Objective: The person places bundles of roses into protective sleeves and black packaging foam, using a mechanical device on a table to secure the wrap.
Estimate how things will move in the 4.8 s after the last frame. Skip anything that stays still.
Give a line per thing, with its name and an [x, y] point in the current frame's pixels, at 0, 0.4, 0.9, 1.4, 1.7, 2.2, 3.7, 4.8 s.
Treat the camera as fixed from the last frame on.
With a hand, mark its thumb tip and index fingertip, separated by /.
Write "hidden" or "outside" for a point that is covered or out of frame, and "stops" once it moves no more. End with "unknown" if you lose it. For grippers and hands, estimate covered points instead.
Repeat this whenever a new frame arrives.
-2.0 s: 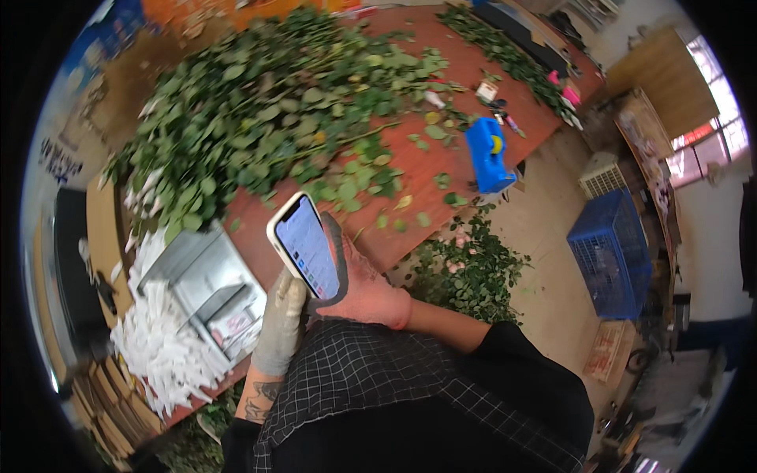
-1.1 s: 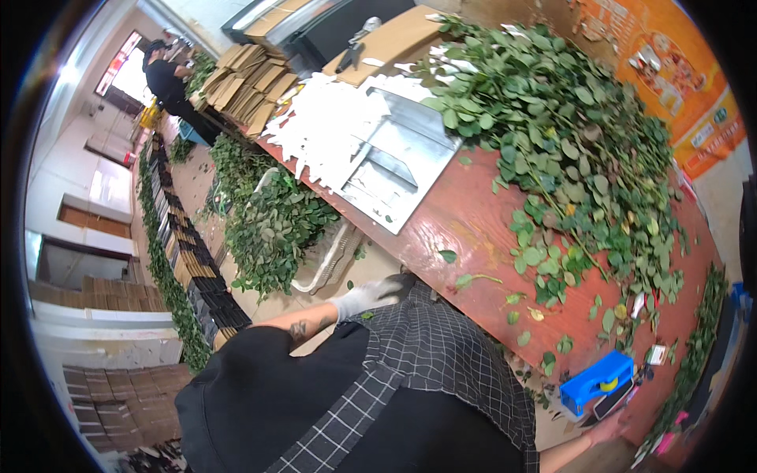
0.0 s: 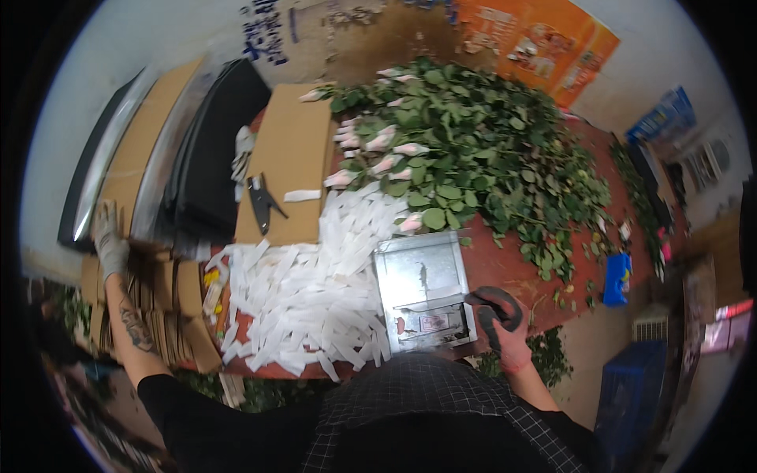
long brown corrugated sheet: [140, 142] [137, 144] [153, 150] [119, 107] [62, 222] [76, 224] [69, 253] [131, 181]
bunch of sleeved roses: hidden hidden [459, 151] [452, 150] [446, 111] [456, 118] [503, 71] hidden
left hand: [112, 243]/[107, 206] [98, 254]/[96, 233] [105, 224]/[111, 216] [63, 266]/[64, 261] [90, 343]/[85, 335] [100, 339]/[95, 332] [78, 364]/[71, 356] [95, 262]/[96, 262]
right hand: [485, 313]/[485, 291] [463, 308]/[463, 287] [468, 205]/[470, 180] [428, 150]/[412, 124] [437, 114]/[430, 107] [443, 134]/[439, 119] [498, 64]/[491, 52] [421, 168]/[408, 136]

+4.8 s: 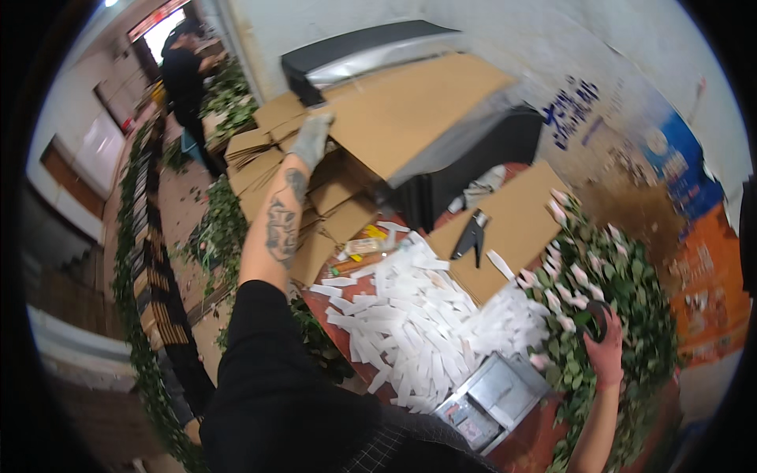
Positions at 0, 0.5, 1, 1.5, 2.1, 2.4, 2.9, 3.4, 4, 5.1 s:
long brown corrugated sheet: [414, 112] [380, 133] stops
black corrugated wrap with clear film: [361, 43] [369, 44] [360, 64] [369, 27] outside [543, 365] [589, 416] [566, 375] [514, 401] [521, 407]
left hand: [313, 115]/[310, 114] [323, 68]/[318, 63] [305, 86]/[298, 72] [300, 41]/[296, 28] [93, 144]/[89, 74] [297, 400]/[286, 375] [430, 411]/[443, 390] [510, 424]/[500, 420] [475, 364]/[479, 360] [382, 329]/[426, 309]
right hand: [584, 334]/[601, 306] [573, 344]/[591, 312] [570, 364]/[591, 332] [561, 397]/[576, 373] [656, 423]/[680, 391] [687, 409]/[694, 395] unknown

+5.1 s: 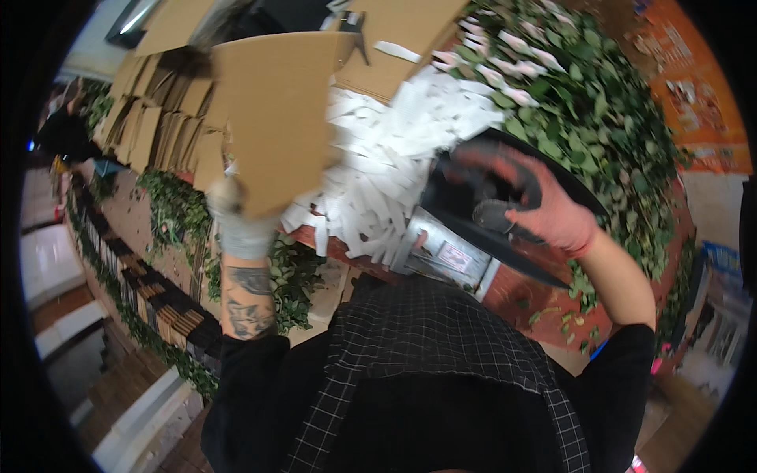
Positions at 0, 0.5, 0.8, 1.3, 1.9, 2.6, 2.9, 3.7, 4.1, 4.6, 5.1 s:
small brown cardboard piece: [278, 118] [507, 226] [472, 208] [465, 206] [460, 202] [461, 200] [455, 199] [483, 205] stops
bundle of sleeved pink roses: hidden hidden hidden hidden hidden hidden hidden [562, 172] [586, 169] [734, 259] [719, 337]
left hand: [220, 168]/[288, 121] [413, 236]/[440, 197] [426, 238]/[447, 224] [421, 243]/[436, 231] [436, 226]/[448, 209] [438, 207]/[445, 203] [429, 212]/[439, 205] [450, 220]/[456, 215] [522, 44]/[509, 53] [547, 70]/[556, 47] [570, 49]/[564, 48]
right hand: [492, 225]/[467, 168] [531, 220]/[519, 219] [486, 205]/[477, 204] [478, 206]/[483, 209] [469, 202]/[475, 218] [482, 218]/[491, 206] [519, 171]/[523, 150] [576, 176]/[580, 155] [585, 158]/[590, 143] unknown

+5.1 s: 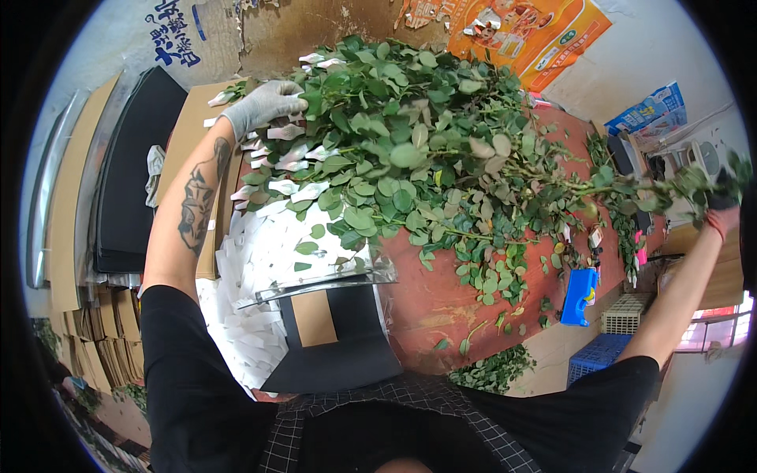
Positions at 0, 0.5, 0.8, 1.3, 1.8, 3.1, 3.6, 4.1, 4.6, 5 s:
bundle of sleeved pink roses: [668, 189] [413, 97] [547, 121] [715, 224] [404, 88] [642, 155] [666, 132] [414, 81] [397, 70] [390, 97]
left hand: [306, 109]/[306, 107] [305, 114]/[315, 111] [304, 160]/[302, 147] [290, 144]/[285, 142] [282, 89]/[290, 94] [280, 79]/[275, 76] [317, 147]/[312, 138] [304, 162]/[300, 148] [320, 89]/[335, 93] [324, 123]/[334, 118]
right hand: [721, 172]/[728, 164] [423, 102]/[402, 79] [565, 139]/[567, 112] [728, 239]/[727, 223] [437, 81]/[411, 52] [670, 166]/[683, 161] [661, 135]/[676, 122] [421, 93]/[413, 55] [393, 83]/[390, 57] [399, 113]/[390, 82]

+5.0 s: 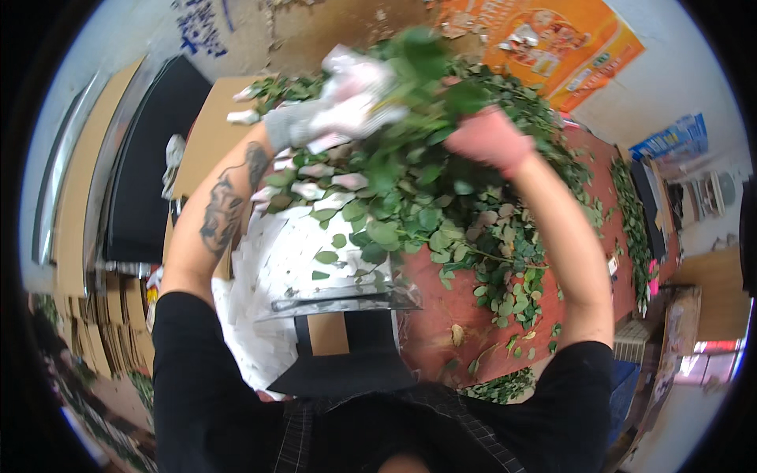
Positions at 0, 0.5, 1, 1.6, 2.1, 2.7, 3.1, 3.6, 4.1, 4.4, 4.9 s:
bundle of sleeved pink roses: [432, 112] [702, 162] [723, 177] [437, 295] [391, 309] [384, 307] [385, 299] [395, 305] [387, 315] [390, 311] [392, 297]
left hand: [360, 132]/[371, 127] [219, 98]/[264, 88] [196, 318]/[213, 287] [296, 368]/[305, 361] [305, 335]/[304, 318] [311, 324]/[310, 304] [325, 339]/[326, 325] [328, 337]/[324, 329] [310, 334]/[310, 322] [310, 346]/[312, 335] [303, 342]/[303, 333]
right hand: [440, 131]/[432, 96] [706, 164]/[712, 156] unknown

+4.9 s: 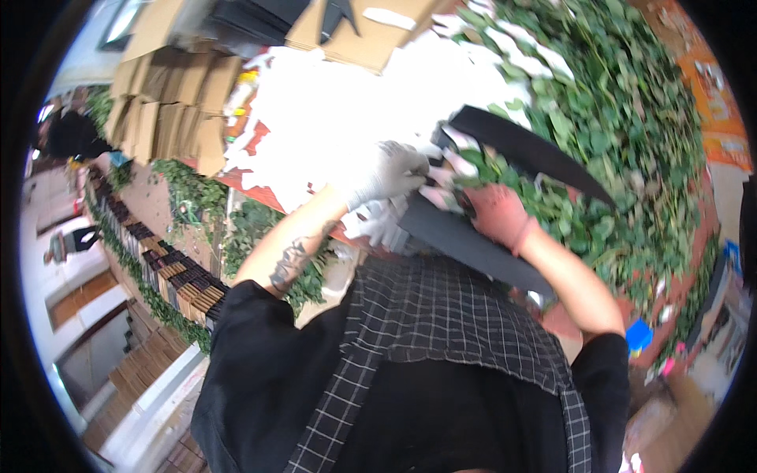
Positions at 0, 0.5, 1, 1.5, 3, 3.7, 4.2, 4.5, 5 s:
bundle of sleeved pink roses: [515, 195] [565, 223] [565, 223] [565, 223] [565, 223] [565, 223] [516, 205] [519, 212] [512, 206]
pile of white mesh sleeves: [337, 118] [337, 118] [337, 118] [337, 118] [311, 126] [331, 119] stops
left hand: [421, 185]/[423, 176] [394, 231]/[396, 219] [376, 296]/[374, 284] [360, 290]/[325, 264] [300, 217]/[271, 185] [415, 149]/[417, 137] [420, 194]/[422, 180] [421, 199]/[418, 193] [388, 182]/[389, 179]
right hand: [475, 214]/[470, 203] [491, 197]/[489, 180] [544, 308]/[547, 288] [394, 286]/[382, 258] [327, 234]/[324, 200] [584, 356]/[585, 306] [470, 216]/[473, 203] [474, 219]/[474, 206] [470, 216]/[466, 199]

